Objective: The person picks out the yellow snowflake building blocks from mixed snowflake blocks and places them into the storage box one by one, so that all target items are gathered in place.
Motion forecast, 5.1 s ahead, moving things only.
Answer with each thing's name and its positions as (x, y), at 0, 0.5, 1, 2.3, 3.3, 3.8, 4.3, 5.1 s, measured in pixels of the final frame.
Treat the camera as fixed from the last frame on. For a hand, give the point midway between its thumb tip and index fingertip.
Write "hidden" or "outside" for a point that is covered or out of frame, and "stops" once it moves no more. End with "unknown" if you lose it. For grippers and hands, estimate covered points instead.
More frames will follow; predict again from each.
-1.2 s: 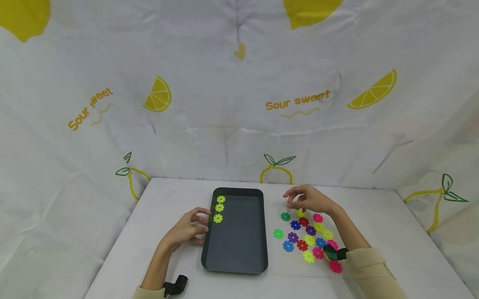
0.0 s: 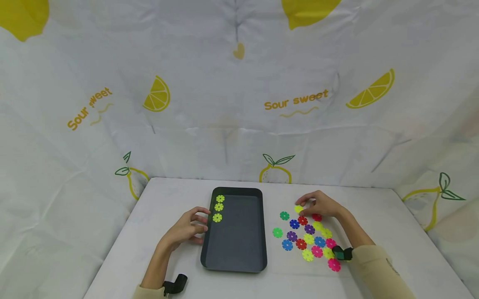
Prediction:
yellow snowflake block: (299, 209) (299, 209) (299, 208) (271, 201) (230, 205) (219, 210) (216, 221) (215, 227)
right hand: (305, 211) (304, 211) (304, 211) (277, 203) (235, 208) (224, 214) (220, 223) (221, 226)

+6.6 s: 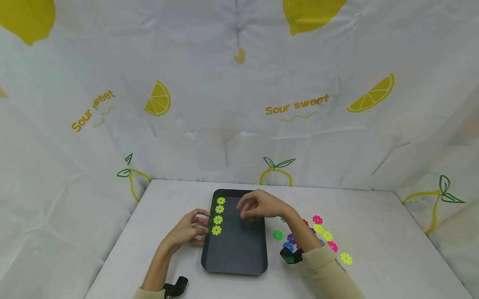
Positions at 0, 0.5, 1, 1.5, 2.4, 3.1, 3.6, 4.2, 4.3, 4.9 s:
yellow snowflake block: (319, 228) (319, 228) (319, 228) (319, 228) (319, 228) (319, 228) (320, 226) (310, 218) (306, 214) (285, 211)
right hand: (246, 214) (273, 211) (300, 218) (323, 225) (322, 230) (324, 231) (324, 231) (312, 220) (309, 218) (287, 215)

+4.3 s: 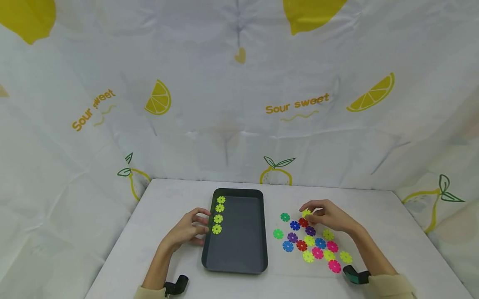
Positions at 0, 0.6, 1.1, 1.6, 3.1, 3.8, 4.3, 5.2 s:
yellow snowflake block: (306, 213) (285, 210) (261, 210) (237, 213) (217, 235) (215, 242) stops
right hand: (309, 217) (287, 214) (263, 215) (238, 218) (221, 237) (224, 237) (225, 241) (243, 222)

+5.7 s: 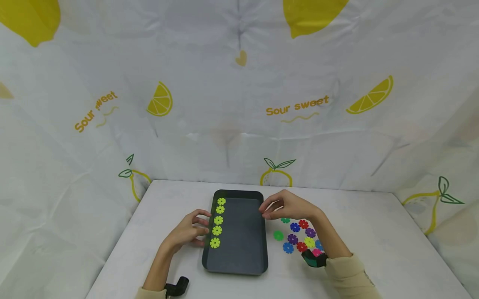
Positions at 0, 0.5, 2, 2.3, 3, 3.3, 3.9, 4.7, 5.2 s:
yellow snowflake block: (310, 243) (310, 243) (309, 242) (309, 241) (310, 241) (310, 241) (307, 236) (277, 211) (252, 202)
right hand: (269, 217) (297, 221) (314, 244) (313, 244) (314, 245) (315, 245) (312, 240) (283, 213) (257, 204)

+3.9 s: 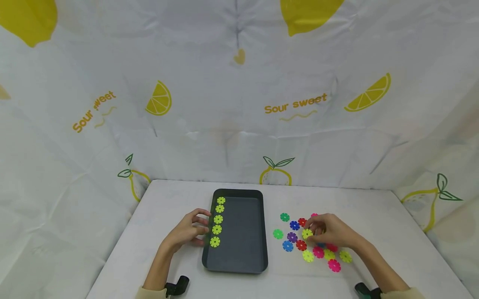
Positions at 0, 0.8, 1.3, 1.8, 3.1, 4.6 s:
yellow snowflake block: (307, 234) (276, 210) (252, 201) (236, 195) (231, 200) (230, 200)
right hand: (311, 238) (282, 212) (257, 203) (241, 197) (235, 201) (244, 192)

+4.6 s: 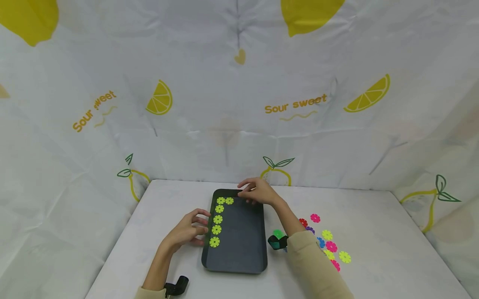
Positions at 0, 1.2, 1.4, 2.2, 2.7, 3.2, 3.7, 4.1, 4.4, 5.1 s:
right hand: (244, 192) (302, 203) (310, 212) (332, 236) stops

